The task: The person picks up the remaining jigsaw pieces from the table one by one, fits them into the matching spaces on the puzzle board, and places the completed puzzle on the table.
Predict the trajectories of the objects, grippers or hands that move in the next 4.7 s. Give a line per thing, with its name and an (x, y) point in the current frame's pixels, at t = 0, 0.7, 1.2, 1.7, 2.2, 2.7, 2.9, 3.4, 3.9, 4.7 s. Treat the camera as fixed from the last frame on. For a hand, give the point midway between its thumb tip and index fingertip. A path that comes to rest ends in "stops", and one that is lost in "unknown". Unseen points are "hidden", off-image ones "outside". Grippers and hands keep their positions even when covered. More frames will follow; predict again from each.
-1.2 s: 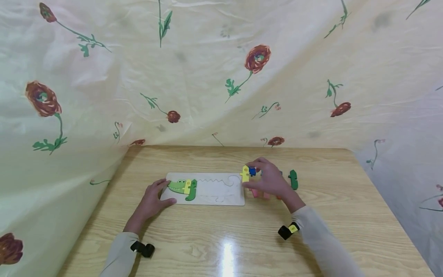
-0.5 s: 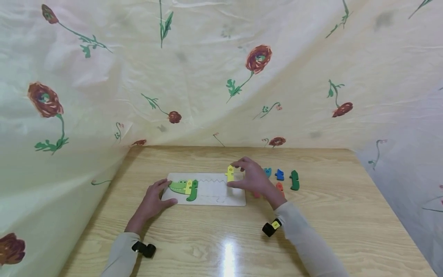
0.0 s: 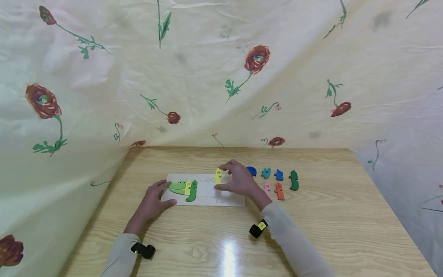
yellow puzzle piece: (218, 176) (207, 180) (202, 184) (201, 186) stops
right hand: (224, 178) (212, 182) (208, 185) (206, 187) (206, 188) (205, 189) (205, 189) (205, 189) (206, 189) (217, 182)

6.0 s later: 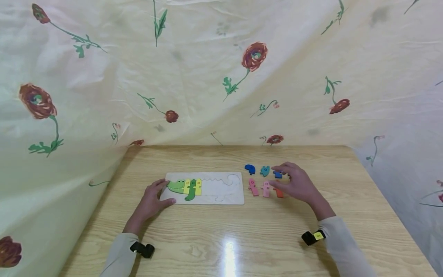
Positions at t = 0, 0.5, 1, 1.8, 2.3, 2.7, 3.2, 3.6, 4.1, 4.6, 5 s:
orange puzzle piece: (279, 192) (279, 192) (279, 192) (279, 192) (279, 189) (278, 188) (278, 188) (278, 187) (278, 183) (271, 179) (262, 178)
right hand: (278, 176) (285, 183) (286, 187) (285, 189) (284, 190) (284, 189) (283, 189) (284, 188) (283, 186) (276, 181) (267, 180)

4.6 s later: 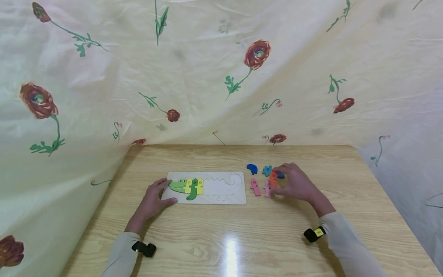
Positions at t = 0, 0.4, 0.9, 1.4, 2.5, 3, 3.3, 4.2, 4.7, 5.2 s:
orange puzzle piece: (273, 180) (265, 179) (251, 175) (240, 173) (217, 180) (210, 183) (208, 185) stops
right hand: (279, 181) (269, 180) (257, 176) (246, 174) (223, 181) (215, 185) (213, 186) stops

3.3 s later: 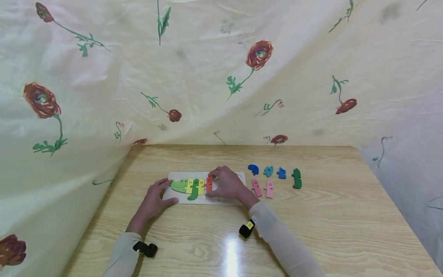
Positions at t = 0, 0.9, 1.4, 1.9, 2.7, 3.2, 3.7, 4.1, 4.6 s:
right hand: (214, 186) (212, 188) (212, 188) (212, 188) (219, 183) (235, 178) (261, 176) (274, 179) (277, 186)

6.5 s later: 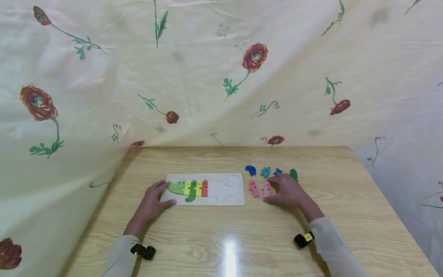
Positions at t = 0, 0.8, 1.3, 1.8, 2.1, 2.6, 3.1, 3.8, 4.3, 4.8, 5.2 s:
light pink puzzle piece: (267, 189) (268, 186) (263, 182) (251, 178) (246, 177) (235, 177) (226, 178) (215, 182) (212, 186) stops
right hand: (272, 191) (274, 188) (269, 184) (257, 179) (251, 177) (240, 177) (232, 179) (221, 184) (217, 187) stops

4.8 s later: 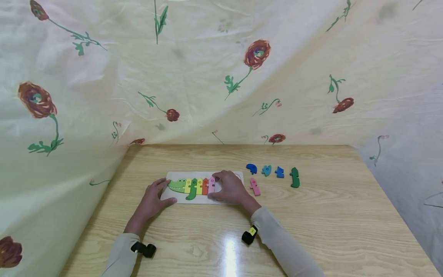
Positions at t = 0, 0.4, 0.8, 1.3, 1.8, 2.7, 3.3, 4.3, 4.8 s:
right hand: (217, 186) (217, 187) (216, 187) (216, 187) (222, 185) (256, 181) (262, 184) stops

